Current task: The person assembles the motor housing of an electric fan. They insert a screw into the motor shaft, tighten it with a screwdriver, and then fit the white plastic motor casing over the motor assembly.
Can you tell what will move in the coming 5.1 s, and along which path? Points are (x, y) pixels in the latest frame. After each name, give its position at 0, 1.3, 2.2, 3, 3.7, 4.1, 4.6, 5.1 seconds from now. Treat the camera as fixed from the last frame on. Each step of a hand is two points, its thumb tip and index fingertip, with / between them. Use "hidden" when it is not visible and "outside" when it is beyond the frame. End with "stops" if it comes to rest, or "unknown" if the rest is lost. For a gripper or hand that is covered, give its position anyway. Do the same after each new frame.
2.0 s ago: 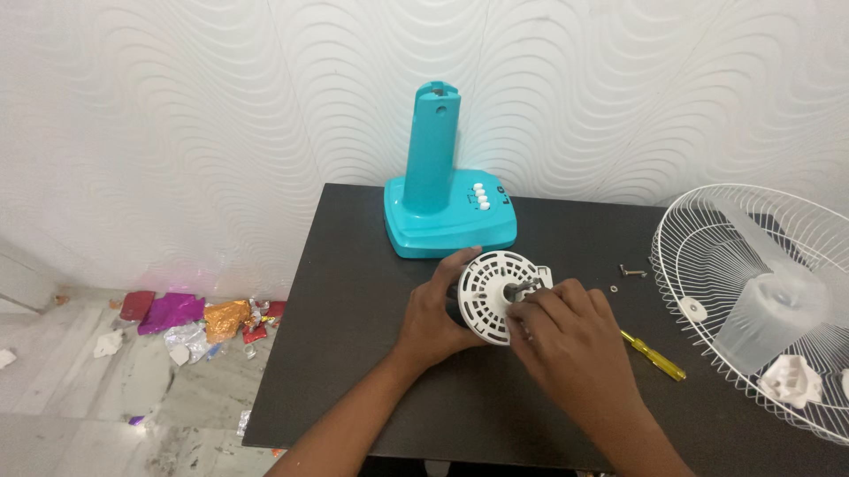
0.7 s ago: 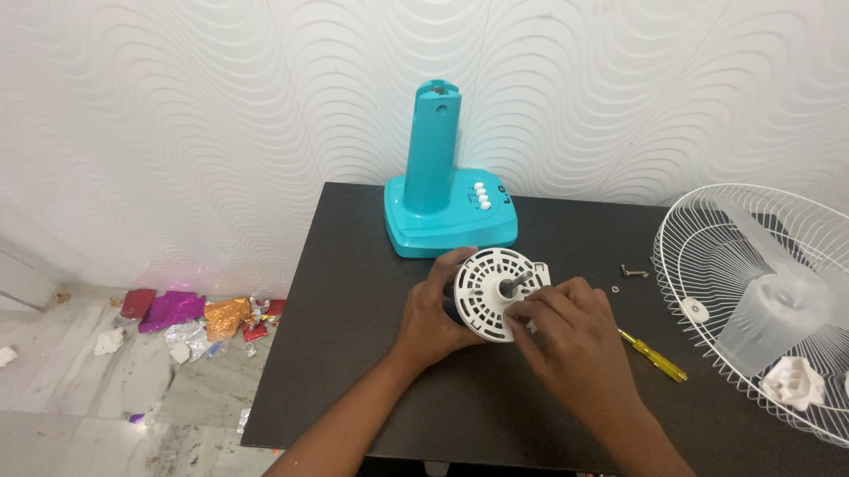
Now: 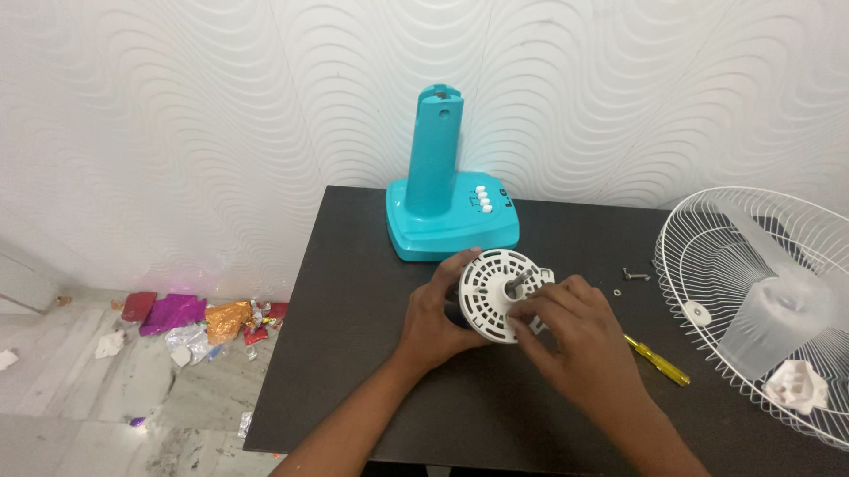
left hand: (508, 329)/(477, 248) (509, 332)/(481, 255) (509, 330)/(485, 256) (505, 330)/(475, 253) (506, 335)/(477, 265) stops
right hand: (515, 329)/(517, 315) (519, 328)/(527, 319) (539, 331)/(525, 308) (525, 333)/(527, 321) (550, 342)/(540, 332) (549, 345)/(541, 335) (535, 349)/(537, 333) (533, 356)/(537, 340)

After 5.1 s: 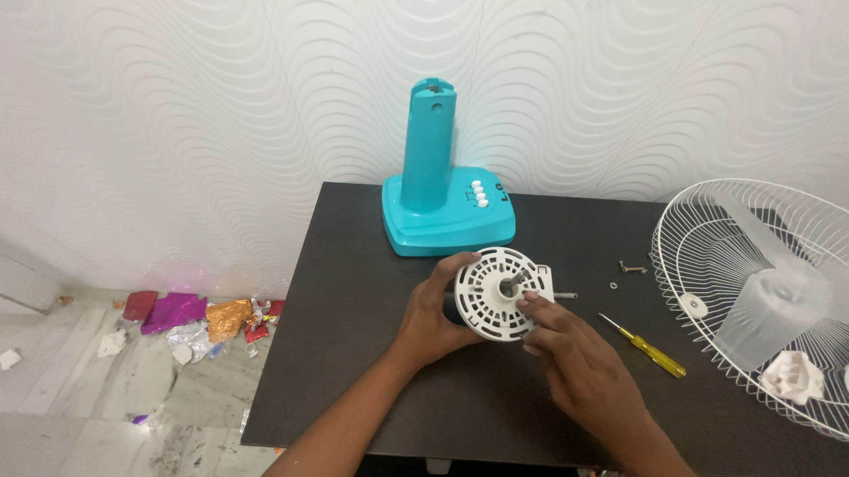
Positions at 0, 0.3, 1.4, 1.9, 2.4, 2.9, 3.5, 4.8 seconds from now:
fan motor with white vented cover: (497, 293) (499, 297) (491, 291) (498, 295) (500, 294) (500, 296) (495, 292) (462, 265)
left hand: (504, 329)/(477, 255) (503, 330)/(476, 256) (499, 324)/(462, 242) (502, 333)/(457, 237) (503, 334)/(463, 240) (501, 334)/(473, 249) (499, 333)/(467, 247) (484, 308)/(424, 226)
right hand: (528, 348)/(531, 332) (536, 339)/(535, 327) (596, 273)/(576, 276) (506, 310)/(513, 276) (513, 313)/(517, 278) (508, 317)/(515, 281) (502, 313)/(509, 275) (561, 299)/(549, 285)

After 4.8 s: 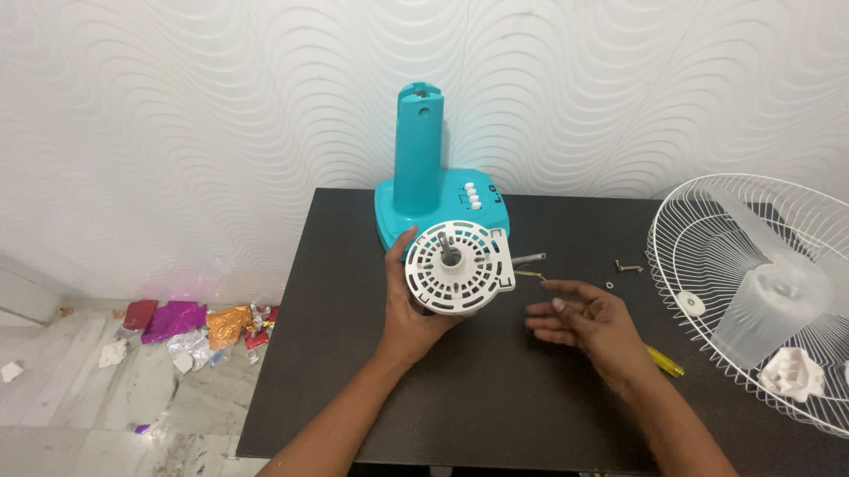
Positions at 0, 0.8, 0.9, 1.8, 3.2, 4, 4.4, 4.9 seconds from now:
left hand: (477, 311)/(414, 229) (471, 309)/(410, 227) (469, 309)/(408, 226) (467, 295)/(386, 235) (476, 302)/(407, 239) (477, 305)/(414, 239) (482, 310)/(428, 244) (482, 314)/(432, 245)
right hand: (556, 300)/(544, 286) (554, 311)/(548, 298) (556, 305)/(556, 293) (479, 304)/(473, 286) (491, 312)/(482, 300) (481, 303)/(483, 286) (485, 311)/(487, 296) (490, 317)/(487, 301)

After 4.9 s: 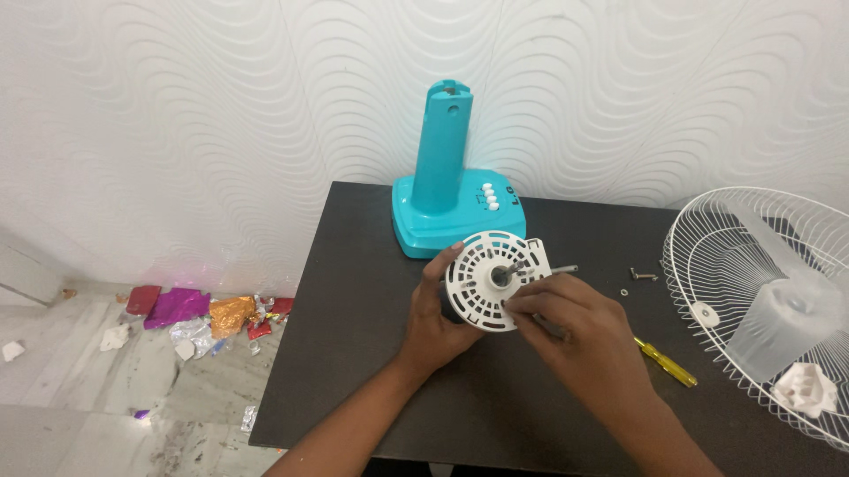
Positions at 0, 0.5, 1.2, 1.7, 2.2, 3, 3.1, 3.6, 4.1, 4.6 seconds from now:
fan motor with white vented cover: (491, 280) (496, 281) (495, 283) (498, 277) (497, 281) (500, 282) (500, 281) (502, 285) (505, 287) (508, 293)
yellow screwdriver: (665, 362) (665, 362) (665, 362) (646, 350) (603, 333) (581, 300) (581, 298) (578, 302) (568, 316) (571, 316)
left hand: (504, 318)/(460, 247) (509, 319)/(467, 247) (509, 323)/(467, 243) (506, 316)/(460, 235) (505, 319)/(467, 241) (507, 321)/(471, 241) (509, 320)/(471, 241) (509, 323)/(473, 241) (511, 325)/(479, 246) (513, 328)/(486, 255)
right hand: (516, 322)/(514, 305) (519, 321)/(518, 308) (527, 321)/(529, 293) (648, 357)/(652, 345) (590, 339)/(580, 315) (598, 317)/(566, 290) (601, 314)/(568, 290) (595, 322)/(561, 290) (601, 336)/(571, 302) (584, 326)/(584, 306)

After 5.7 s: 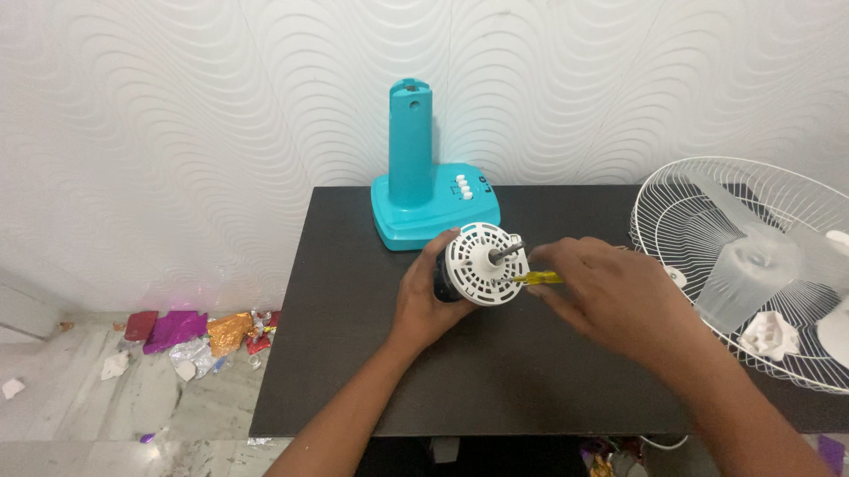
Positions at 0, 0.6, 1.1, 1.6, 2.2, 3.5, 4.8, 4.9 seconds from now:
fan motor with white vented cover: (480, 265) (478, 262) (477, 265) (481, 268) (487, 273) (497, 285) stops
yellow screwdriver: (537, 278) (533, 275) (528, 274) (539, 281) (541, 287) (548, 314) (546, 324) (549, 326)
left hand: (488, 301)/(456, 232) (486, 297)/(452, 228) (485, 300)/(448, 236) (485, 301)/(449, 237) (485, 304)/(465, 241) (482, 315)/(488, 257) (475, 310)/(492, 261) (475, 310)/(493, 262)
right hand: (543, 292)/(550, 263) (542, 289)/(555, 269) (536, 287)/(554, 266) (544, 298)/(571, 276) (553, 297)/(563, 281) (554, 330)/(564, 316) (545, 334)/(552, 320) (548, 328)/(544, 325)

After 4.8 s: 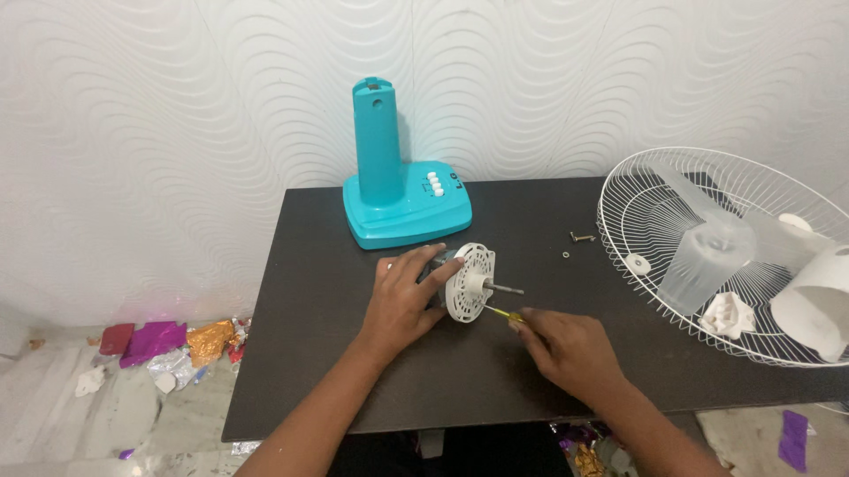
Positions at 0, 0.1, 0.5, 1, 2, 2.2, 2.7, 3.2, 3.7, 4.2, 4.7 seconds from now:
fan motor with white vented cover: (463, 281) (463, 282) (466, 280) (467, 278) (463, 286) (462, 281) (448, 268) (398, 239) (395, 240) (409, 245) (431, 256)
yellow screwdriver: (515, 318) (519, 320) (526, 325) (510, 314) (505, 321) (506, 318) (571, 284) (440, 338) (419, 335) (543, 268) (568, 261)
left hand: (447, 308)/(459, 259) (447, 308)/(460, 259) (453, 311)/(461, 258) (451, 311)/(463, 257) (452, 315)/(460, 266) (454, 312)/(441, 250) (458, 306)/(414, 232) (415, 267)/(374, 218) (410, 267)/(376, 221) (424, 275)/(400, 235) (446, 295)/(418, 236)
right hand: (514, 328)/(520, 314) (518, 321)/(515, 320) (512, 328)/(519, 318) (513, 308)/(507, 328) (508, 330)/(506, 316) (516, 325)/(515, 322) (555, 284)/(551, 291) (436, 345)/(432, 326) (422, 335)/(423, 326) (548, 272)/(551, 262) (552, 266)/(558, 254)

